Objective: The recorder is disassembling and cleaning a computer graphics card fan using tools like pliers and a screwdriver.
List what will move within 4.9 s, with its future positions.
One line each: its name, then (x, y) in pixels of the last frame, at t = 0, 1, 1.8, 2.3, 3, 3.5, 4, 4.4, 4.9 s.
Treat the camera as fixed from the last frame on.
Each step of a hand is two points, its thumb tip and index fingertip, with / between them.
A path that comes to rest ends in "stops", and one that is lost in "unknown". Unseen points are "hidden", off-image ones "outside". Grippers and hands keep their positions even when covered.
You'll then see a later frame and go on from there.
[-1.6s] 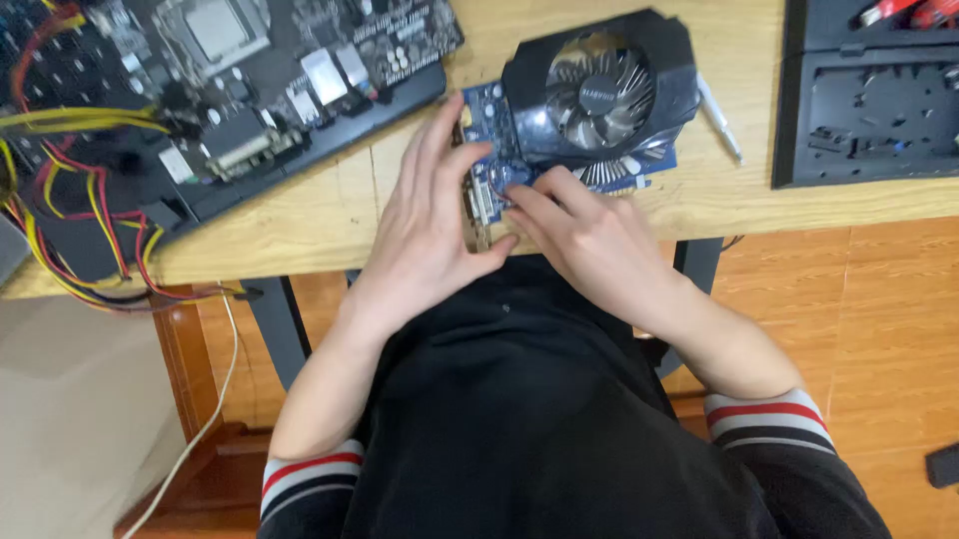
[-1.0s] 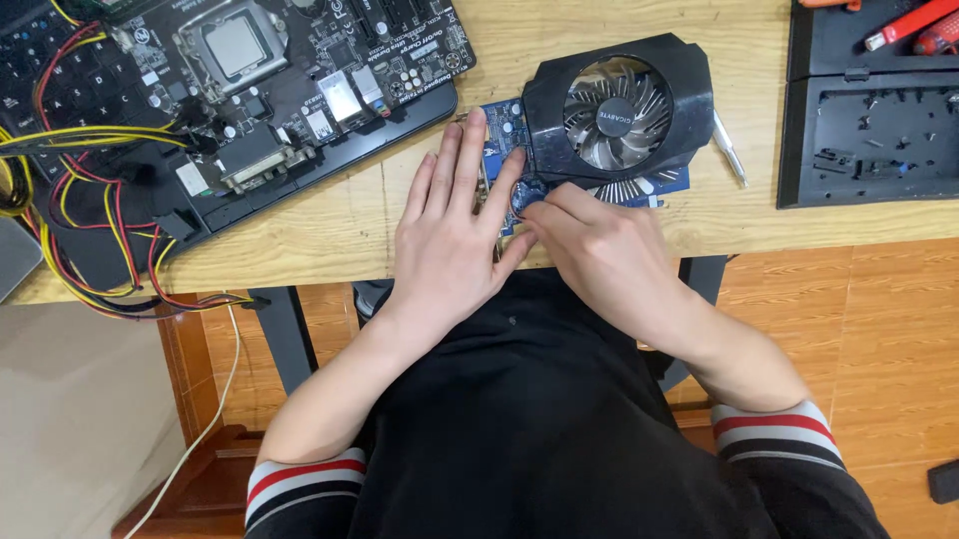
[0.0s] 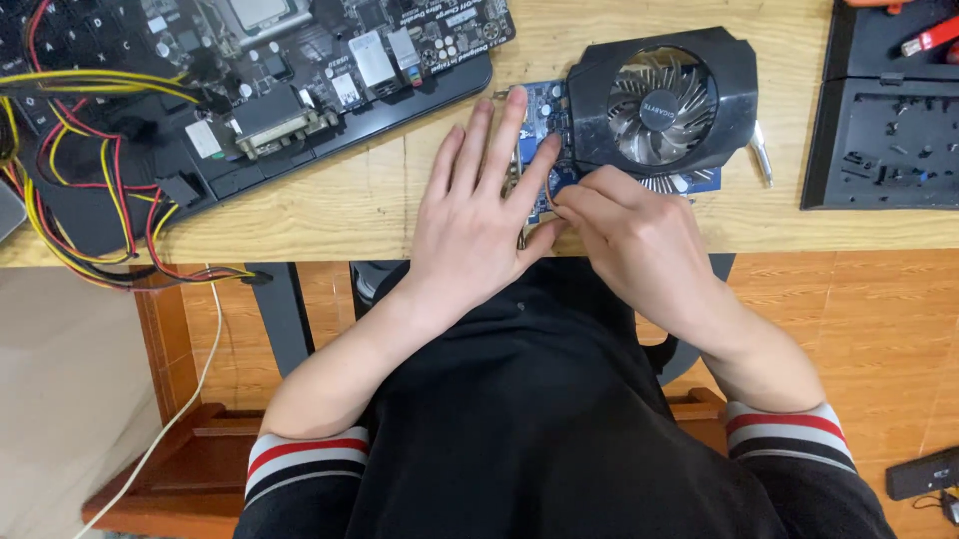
black plastic fan shroud: (661, 108) (644, 130) (679, 108) (643, 104) (663, 102) (675, 102) (571, 56) (556, 168) (609, 225)
small translucent fan with cable: (659, 109) (647, 133) (683, 112) (649, 114) (666, 124) (673, 130) outside (715, 189) (616, 231)
left hand: (561, 229)/(552, 137) (555, 229)/(540, 143) (612, 141)/(624, 141) (583, 132)/(602, 120) (601, 144)/(613, 106) (598, 153)/(608, 122) (482, 132)/(486, 55) (474, 158)/(508, 149) (511, 180)/(543, 189)
right hand: (564, 217)/(557, 201) (647, 216)/(633, 37) (672, 187)/(706, 56) (629, 173)/(658, 68) (610, 182)/(640, 126) (616, 184)/(670, 88) outside (789, 148)/(781, 134) (628, 156)/(654, 123)

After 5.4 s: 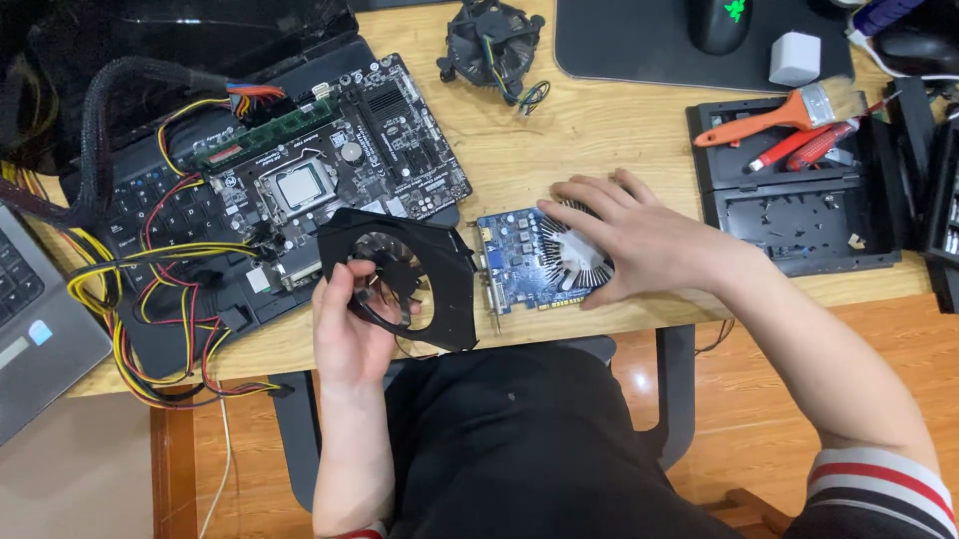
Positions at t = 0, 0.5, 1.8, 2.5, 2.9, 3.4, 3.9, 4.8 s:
blue graphics card with heatsink: (554, 256) (552, 233) (598, 152) stops
black plastic fan shroud: (399, 279) (392, 276) (528, 250) (532, 246) (492, 277) (578, 292) (555, 272) (556, 257)
small translucent fan with cable: (390, 269) (384, 270) (528, 256) (549, 252) (707, 210) (766, 202) (719, 239) (568, 275)
left hand: (335, 271)/(368, 268) (334, 269)/(363, 266) (467, 255)/(499, 261) (467, 260)/(512, 256) (467, 333)/(485, 305) (551, 336)/(561, 316) (531, 320)/(523, 266) (547, 312)/(545, 274)
right hand: (594, 313)/(538, 198) (584, 282)/(543, 187) (570, 254)/(558, 249) (580, 261)/(575, 243) (737, 222)/(741, 210) (814, 222)/(815, 204) (737, 254)/(736, 258) (552, 309)/(592, 247)

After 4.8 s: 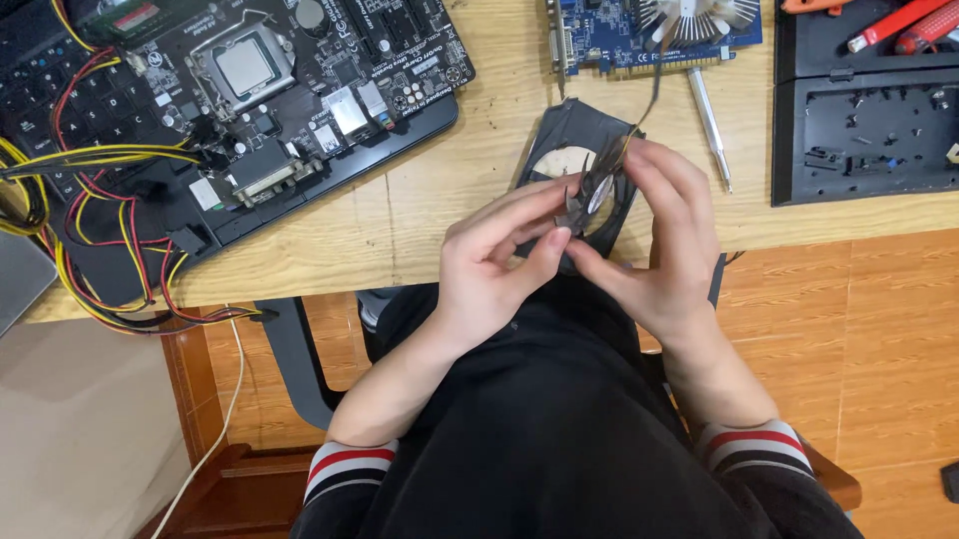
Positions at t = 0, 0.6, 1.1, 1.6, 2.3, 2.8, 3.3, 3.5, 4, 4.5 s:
small translucent fan with cable: (593, 192) (564, 224) (562, 230) (566, 229) (568, 233) (568, 236) (561, 223) (546, 210) (530, 206) (534, 206)
left hand: (562, 238)/(564, 189) (562, 272)/(562, 178) (552, 278)/(562, 192) (557, 276)/(570, 195) (560, 279)/(569, 196) (560, 283)/(571, 201) (533, 261)/(551, 177) (495, 204)/(548, 137) (530, 201)/(537, 137) (531, 198)/(543, 134)
right hand: (568, 233)/(631, 157) (560, 277)/(575, 203) (565, 272)/(577, 212) (564, 270)/(581, 216) (570, 270)/(587, 218) (569, 273)/(589, 220) (554, 281)/(586, 194) (549, 248)/(581, 196) (588, 232)/(598, 217) (594, 224)/(601, 202)

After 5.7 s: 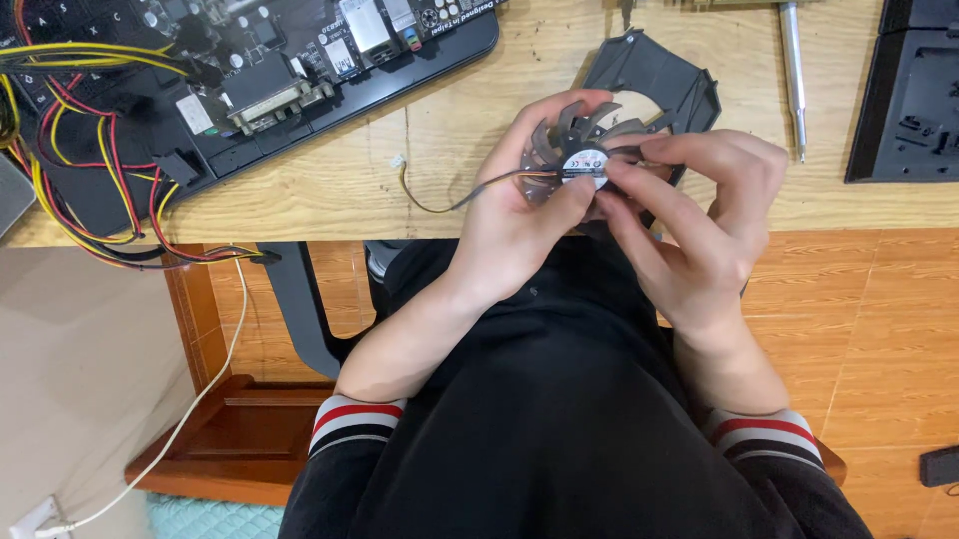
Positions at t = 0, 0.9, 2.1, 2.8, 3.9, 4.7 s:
black plastic fan shroud: (644, 117) (641, 127) (675, 77) (759, 107) stops
small translucent fan with cable: (584, 168) (526, 121) (509, 110) (553, 121) (564, 110) (564, 110)
red utility knife: hidden hidden outside outside (683, 183) (651, 202)
left hand: (593, 180)/(585, 107) (514, 127)/(515, 38) (531, 129)/(531, 83) (543, 154)/(563, 122) (643, 251)/(692, 214) (610, 233)/(592, 262)
right hand: (602, 195)/(622, 166) (560, 235)/(603, 140) (636, 190)/(651, 139) outside (734, 152)/(696, 107) (661, 199)/(644, 154)

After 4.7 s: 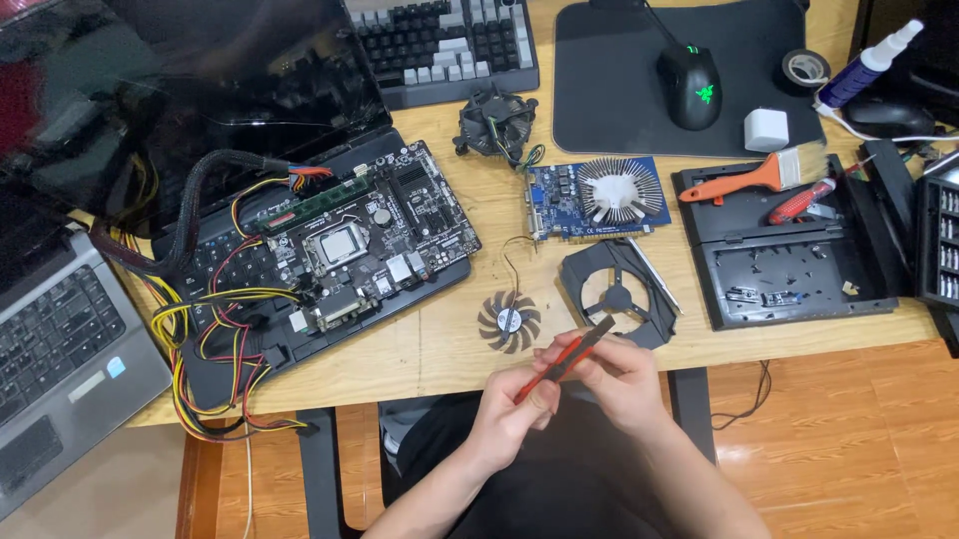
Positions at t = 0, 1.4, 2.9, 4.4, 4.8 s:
small translucent fan with cable: (509, 320) (510, 373) (510, 359) (514, 355) (514, 352)
red utility knife: (563, 361) (547, 400) hidden (560, 373) hidden
left hand: (546, 383)/(548, 413) (505, 395)/(503, 356) (517, 387)/(496, 345) (520, 381)/(496, 336) (522, 380)/(494, 337)
right hand: (576, 363)/(563, 341) (583, 427)/(546, 388) (575, 396)/(531, 362) (567, 396)/(534, 359) (562, 388)/(528, 349)

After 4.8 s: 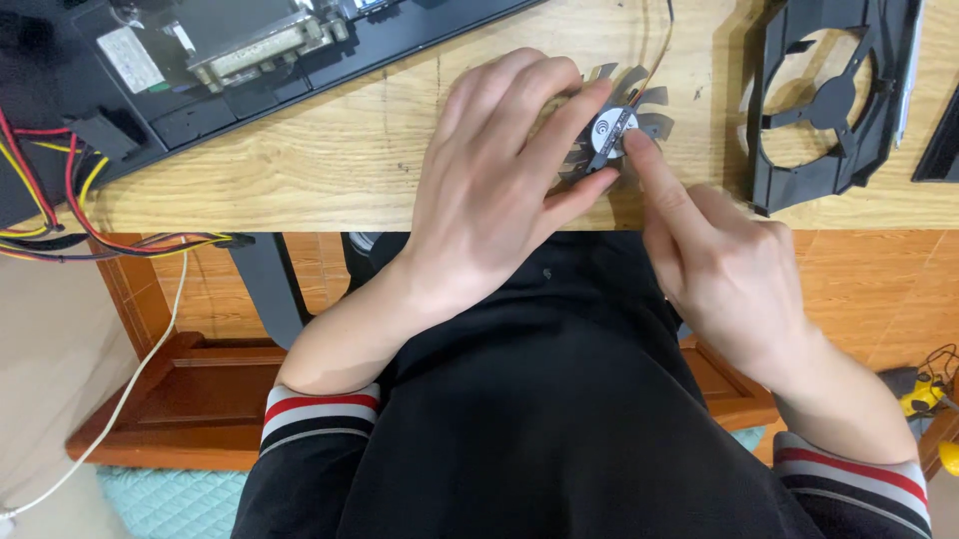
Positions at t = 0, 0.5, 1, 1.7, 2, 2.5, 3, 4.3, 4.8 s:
red utility knife: hidden hidden hidden hidden hidden (655, 194) hidden (682, 279) (670, 270)
left hand: (603, 183)/(590, 91) (600, 180)/(591, 91) (597, 182)/(591, 93) (596, 176)/(591, 87) (595, 179)/(594, 88) (599, 176)/(599, 88) (605, 179)/(608, 82) (623, 247)/(627, 209) (621, 232)/(624, 213)
right hand: (656, 207)/(641, 132) (657, 217)/(645, 146) (654, 212)/(633, 136) (666, 191)/(648, 122) (683, 188)/(673, 112) (650, 211)/(638, 135) (648, 205)/(631, 122) (693, 277)/(643, 220) (685, 274)/(655, 186)

